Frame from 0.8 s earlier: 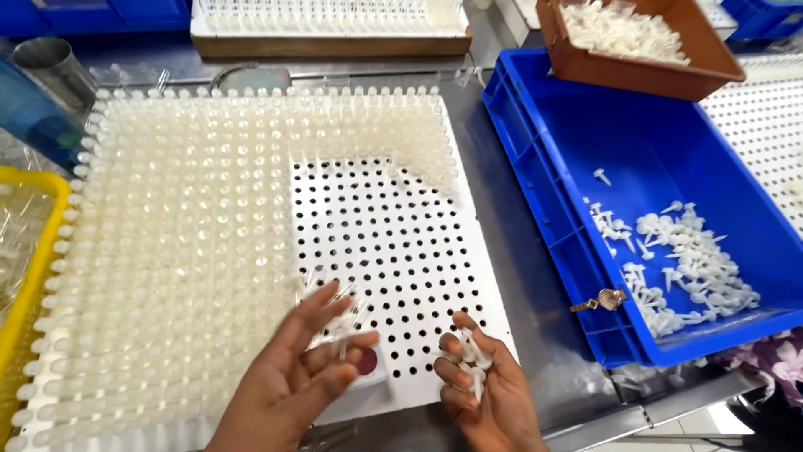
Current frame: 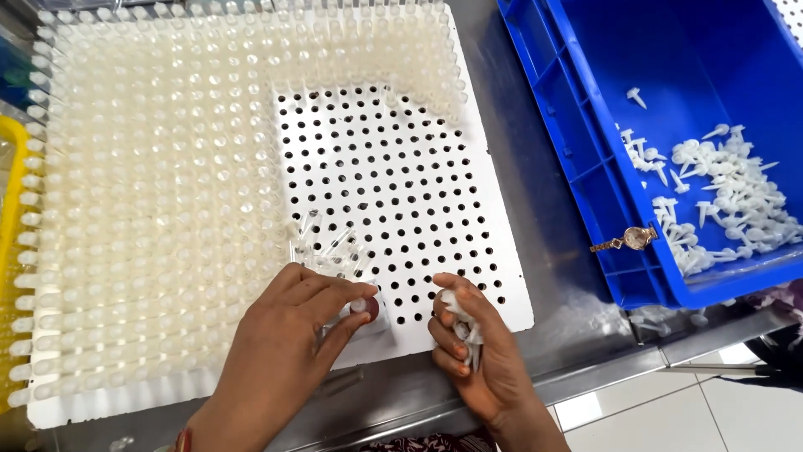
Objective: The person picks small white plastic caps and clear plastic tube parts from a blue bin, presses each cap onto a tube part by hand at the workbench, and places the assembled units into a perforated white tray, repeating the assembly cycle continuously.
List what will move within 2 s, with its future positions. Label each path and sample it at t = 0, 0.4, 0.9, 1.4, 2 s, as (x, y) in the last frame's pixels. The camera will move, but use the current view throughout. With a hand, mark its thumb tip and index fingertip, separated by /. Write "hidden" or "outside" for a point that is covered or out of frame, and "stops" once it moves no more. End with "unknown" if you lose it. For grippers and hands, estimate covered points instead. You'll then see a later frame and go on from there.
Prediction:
bunch of white plastic caps: (464, 326) (459, 336) (465, 338) (448, 326) (459, 330)
right hand: (464, 295)/(436, 282) (457, 313)/(432, 288) (471, 316)/(427, 289) (435, 313)/(426, 290) (451, 301)/(449, 319)

